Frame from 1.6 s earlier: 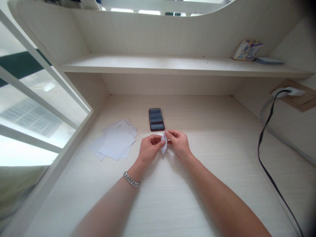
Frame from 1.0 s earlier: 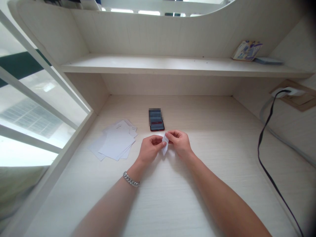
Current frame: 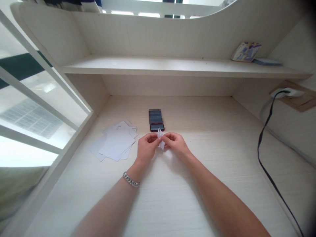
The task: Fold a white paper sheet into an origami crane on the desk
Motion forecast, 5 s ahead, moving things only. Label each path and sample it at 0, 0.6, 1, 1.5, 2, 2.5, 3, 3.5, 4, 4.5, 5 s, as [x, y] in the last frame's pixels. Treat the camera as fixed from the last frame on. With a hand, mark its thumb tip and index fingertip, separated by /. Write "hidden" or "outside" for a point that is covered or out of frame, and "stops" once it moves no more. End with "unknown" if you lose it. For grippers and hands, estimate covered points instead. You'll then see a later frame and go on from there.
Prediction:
left hand: [162, 139]/[161, 136] [161, 138]/[159, 134] [160, 138]/[158, 134] [160, 137]/[159, 140] [159, 136]/[158, 140] [157, 135]/[157, 139] [156, 134]/[155, 138] [154, 131]/[156, 135] [159, 136]/[156, 135] [165, 144]/[165, 141] [162, 139]/[160, 136]
right hand: [163, 137]/[161, 138] [160, 140]/[160, 141] [159, 142]/[161, 142] [160, 141]/[161, 144] [161, 141]/[162, 144] [160, 142]/[162, 145] [159, 143]/[161, 146] [159, 142]/[161, 145] [162, 140]/[162, 138] [170, 132]/[168, 130] [163, 139]/[165, 136]

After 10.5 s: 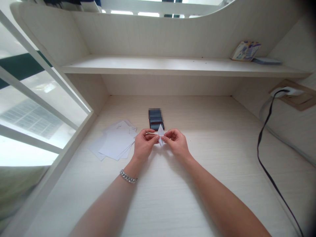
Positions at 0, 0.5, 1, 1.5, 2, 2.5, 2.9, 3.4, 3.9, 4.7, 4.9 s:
folded white origami paper: [160, 135] [160, 135] [161, 134] [162, 140] [161, 145] [160, 141] [160, 141] [159, 141] [161, 138] stops
left hand: [160, 137]/[154, 133] [159, 137]/[155, 132] [160, 138]/[157, 132] [161, 141]/[161, 139] [159, 142]/[161, 140] [160, 140]/[159, 136] [160, 140]/[158, 137] [160, 139]/[157, 136] [161, 138]/[161, 138] stops
right hand: [163, 138]/[166, 135] [163, 138]/[160, 136] [163, 137]/[163, 136] stops

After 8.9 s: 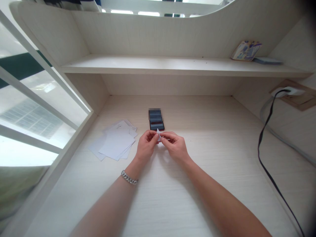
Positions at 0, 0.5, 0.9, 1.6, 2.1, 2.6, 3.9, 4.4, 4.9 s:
left hand: [160, 136]/[158, 135] [161, 137]/[159, 137] [161, 137]/[160, 135] [161, 136]/[161, 137] [162, 138]/[159, 131] [164, 140]/[161, 133] [159, 136]/[154, 130] [158, 135]/[155, 130] [158, 135]/[160, 134]
right hand: [162, 139]/[159, 135] [162, 138]/[160, 135] [162, 139]/[159, 135] [162, 138]/[164, 138] [164, 137]/[163, 133] [164, 137]/[164, 137] [160, 141]/[161, 145] [160, 142]/[160, 145] [161, 140]/[160, 140]

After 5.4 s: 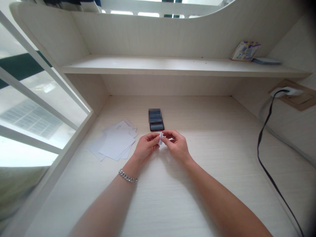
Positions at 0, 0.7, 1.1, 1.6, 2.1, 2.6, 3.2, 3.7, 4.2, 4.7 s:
folded white origami paper: [161, 139] [159, 145] [158, 145] [159, 143] [159, 144] [159, 143] [159, 142] [159, 139] stops
left hand: [161, 138]/[162, 136] [160, 142]/[161, 142] [160, 142]/[161, 142] [160, 142]/[161, 142] [160, 142]/[161, 143] [160, 141]/[161, 143] [160, 140]/[161, 141] [160, 137]/[160, 137] stops
right hand: [163, 138]/[162, 134] [161, 143]/[162, 142] [162, 143]/[161, 143] [163, 142]/[161, 143] [163, 142]/[161, 144] [163, 143]/[160, 143] [163, 142]/[160, 143] [163, 141]/[159, 139] stops

